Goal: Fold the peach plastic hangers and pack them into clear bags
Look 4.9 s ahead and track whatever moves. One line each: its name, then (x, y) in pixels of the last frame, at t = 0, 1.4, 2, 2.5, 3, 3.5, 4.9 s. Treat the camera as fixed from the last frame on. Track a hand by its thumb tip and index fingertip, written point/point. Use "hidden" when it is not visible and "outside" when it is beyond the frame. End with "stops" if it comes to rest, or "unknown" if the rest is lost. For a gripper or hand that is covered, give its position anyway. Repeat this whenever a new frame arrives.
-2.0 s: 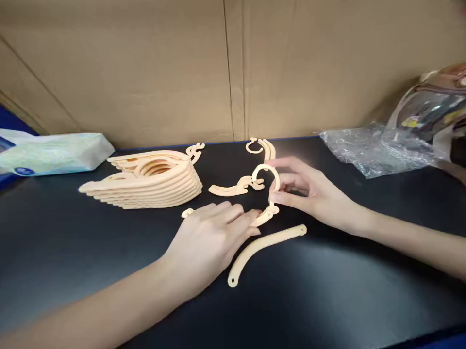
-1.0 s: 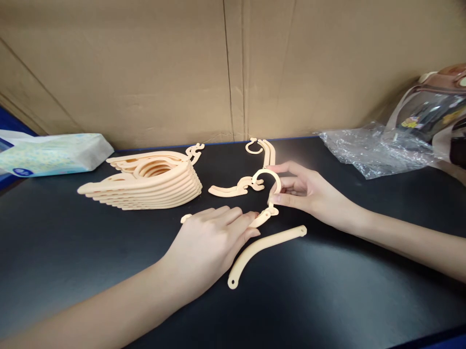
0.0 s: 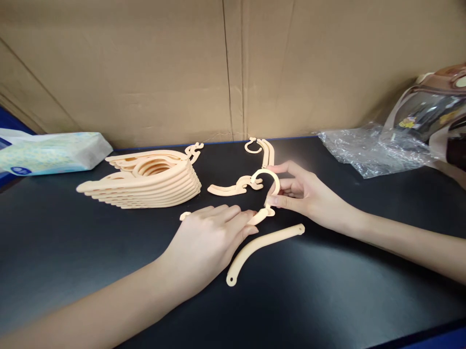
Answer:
peach folding hanger with hook: (265, 207) (230, 219) (232, 220) (233, 222) (235, 222) (239, 220) (247, 220)
curved peach hanger arm: (259, 241) (267, 216) (270, 211) (269, 219) (270, 226) (270, 226) (271, 201)
left hand: (254, 226)/(251, 223) (240, 206)/(244, 212) (246, 205)/(252, 213) (249, 214)/(251, 221) (250, 216)/(256, 217) (250, 219)/(255, 232) (255, 224)/(243, 251)
right hand: (267, 199)/(268, 175) (273, 213)/(272, 221) (264, 218)/(268, 211) (266, 224)/(275, 218) (265, 232)/(277, 225) (267, 230)/(279, 225) (266, 222)/(263, 188)

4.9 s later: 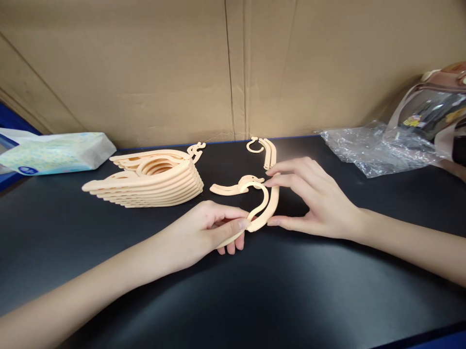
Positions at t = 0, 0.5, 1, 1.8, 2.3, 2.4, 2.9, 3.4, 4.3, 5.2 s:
peach folding hanger with hook: (249, 219) (261, 223) (279, 238) (275, 229) (276, 229) (276, 230) (265, 236) (265, 227) (277, 207) (278, 213)
curved peach hanger arm: (273, 201) (269, 196) (266, 184) (262, 196) (262, 198) (262, 197) (267, 196) (276, 179) (286, 168) (285, 169)
peach hanger clip piece: (234, 191) (234, 191) (234, 191) (234, 191) (234, 191) (234, 191) (239, 189) (235, 200) (245, 208) (247, 214)
left hand: (257, 223)/(246, 249) (258, 235)/(252, 254) (256, 251)/(259, 237) (255, 238)/(257, 232) (245, 218)/(248, 219) (245, 219)/(247, 218) (221, 200)/(236, 196) (228, 203)/(235, 188) (231, 213)/(244, 211) (250, 222)/(253, 220)
right hand: (268, 221)/(265, 187) (272, 216)/(263, 206) (282, 194)/(274, 199) (276, 195)/(274, 201) (275, 197)/(270, 204) (277, 197)/(270, 204) (268, 250)/(276, 237) (274, 226)/(275, 234) (272, 211)/(270, 208) (269, 220)/(278, 216)

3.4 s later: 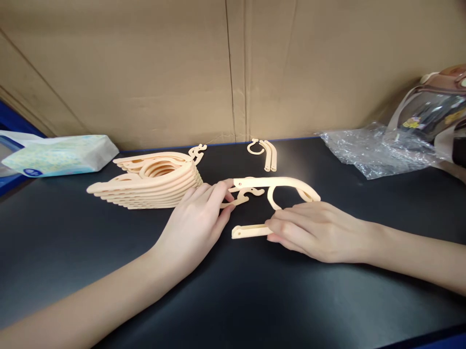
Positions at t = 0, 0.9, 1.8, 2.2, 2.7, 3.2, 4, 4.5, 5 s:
peach folding hanger with hook: (266, 228) (277, 208) (278, 215) (276, 220) (274, 222) (274, 226) (274, 229) stops
curved peach hanger arm: (277, 181) (287, 170) (286, 171) (284, 173) (282, 179) (289, 175) (285, 176) (282, 180) (281, 181)
peach hanger clip piece: (236, 202) (246, 210) (248, 215) (249, 222) (248, 228) (251, 224) (246, 233) (249, 234) hidden
left hand: (229, 205)/(236, 190) (232, 215)/(246, 212) (251, 224)/(254, 221) (260, 230)/(240, 238) (256, 230)/(233, 237) (252, 228)/(241, 239) (257, 239)/(239, 243) (254, 236)/(234, 241) (253, 236)/(234, 243)
right hand: (275, 227)/(276, 236) (273, 212)/(271, 209) (270, 221)/(278, 217) (268, 227)/(279, 219) (269, 228)/(282, 225) (270, 231)/(283, 223) (270, 233)/(282, 224) (269, 235)/(283, 228) (269, 236)/(282, 228)

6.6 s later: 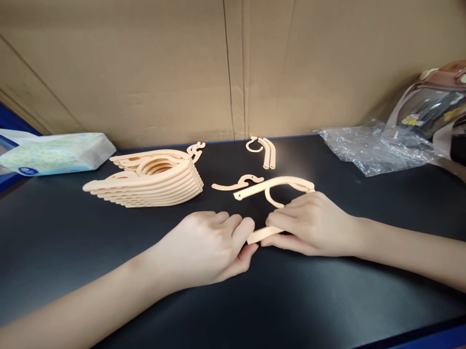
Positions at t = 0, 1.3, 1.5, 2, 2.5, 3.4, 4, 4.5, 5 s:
peach folding hanger with hook: (271, 231) (283, 215) (282, 215) (277, 221) (277, 214) (264, 229) (239, 237) (235, 224) (233, 220)
curved peach hanger arm: (275, 181) (275, 160) (275, 158) (276, 163) (273, 168) (263, 201) (258, 246) (242, 241) (237, 234)
peach hanger clip piece: hidden (240, 195) (239, 196) (252, 209) (272, 210) (241, 208) (246, 212) (247, 210) (246, 207)
peach hanger clip piece: (240, 184) (240, 184) (240, 184) (240, 184) (240, 184) (240, 184) (240, 184) (251, 192) (274, 205)
left hand: (250, 240)/(234, 246) (217, 220)/(246, 226) (217, 218)/(244, 225) (262, 260)/(258, 228) (240, 238)/(262, 240) (240, 216)/(230, 224) (240, 219)/(240, 214) (230, 215)/(236, 216) (221, 210)/(236, 213)
right hand: (263, 239)/(281, 233) (284, 167)/(272, 169) (284, 167)/(273, 169) (281, 174)/(272, 172) (279, 180)/(272, 177) (270, 228)/(263, 213) (273, 219)/(262, 211) (280, 193)/(266, 194) (288, 210)/(281, 221)

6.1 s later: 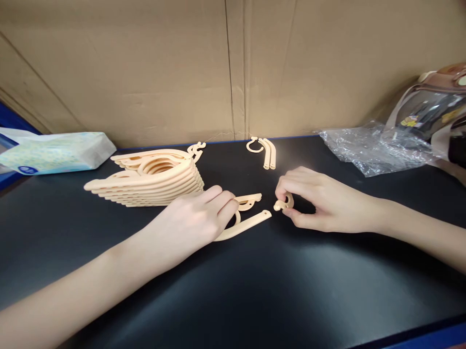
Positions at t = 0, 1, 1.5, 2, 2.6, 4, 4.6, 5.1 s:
peach folding hanger with hook: (233, 217) (230, 215) (236, 215) (242, 203) (244, 202) (247, 205) stops
curved peach hanger arm: (237, 229) (235, 230) (241, 230) (245, 216) (252, 217) (254, 220) stops
peach hanger clip piece: (245, 206) (244, 203) (247, 201) (246, 194) (246, 195) (249, 199) stops
peach hanger clip piece: (285, 202) (271, 203) (270, 199) (272, 201) (279, 207) (276, 212) (279, 217) (283, 213)
left hand: (218, 206)/(230, 208) (220, 203)/(233, 204) (256, 239)/(250, 226) (248, 221)/(241, 227) (248, 224)/(244, 229) (251, 226)/(244, 231) stops
right hand: (287, 211)/(290, 212) (279, 208)/(279, 211) (276, 201)/(273, 205) (275, 200)/(277, 214) (271, 213)/(279, 220) (273, 217)/(285, 216) (271, 222)/(286, 218) (269, 222)/(285, 217)

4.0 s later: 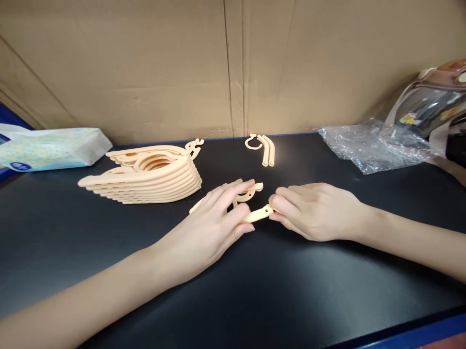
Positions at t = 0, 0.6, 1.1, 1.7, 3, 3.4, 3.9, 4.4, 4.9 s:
peach folding hanger with hook: (245, 202) (247, 205) (246, 202) (245, 202) (248, 206) (236, 205) (231, 207) (233, 209) (240, 209)
curved peach hanger arm: (252, 217) (253, 221) (252, 219) (252, 219) (254, 222) (246, 227) (241, 235) (246, 247) (250, 235)
peach hanger clip piece: (247, 196) (248, 200) (247, 198) (247, 197) (248, 201) (238, 188) (234, 181) (234, 178) (241, 181)
peach hanger clip piece: (274, 208) (277, 214) (281, 210) (280, 209) (283, 220) (288, 218) (261, 206) (257, 226) (269, 219)
left hand: (249, 223)/(242, 228) (251, 228)/(245, 230) (250, 227)/(244, 228) (251, 227)/(243, 228) (250, 228)/(246, 230) (242, 216)/(241, 219) (232, 207)/(239, 193) (238, 204)/(240, 191) (239, 206)/(244, 192)
right hand: (271, 214)/(283, 213) (269, 219)/(284, 215) (267, 219)/(283, 214) (267, 218)/(282, 221) (269, 219)/(286, 220) (278, 220)/(288, 222) (283, 223)/(269, 230) (274, 258)/(265, 244) (285, 228)/(265, 232)

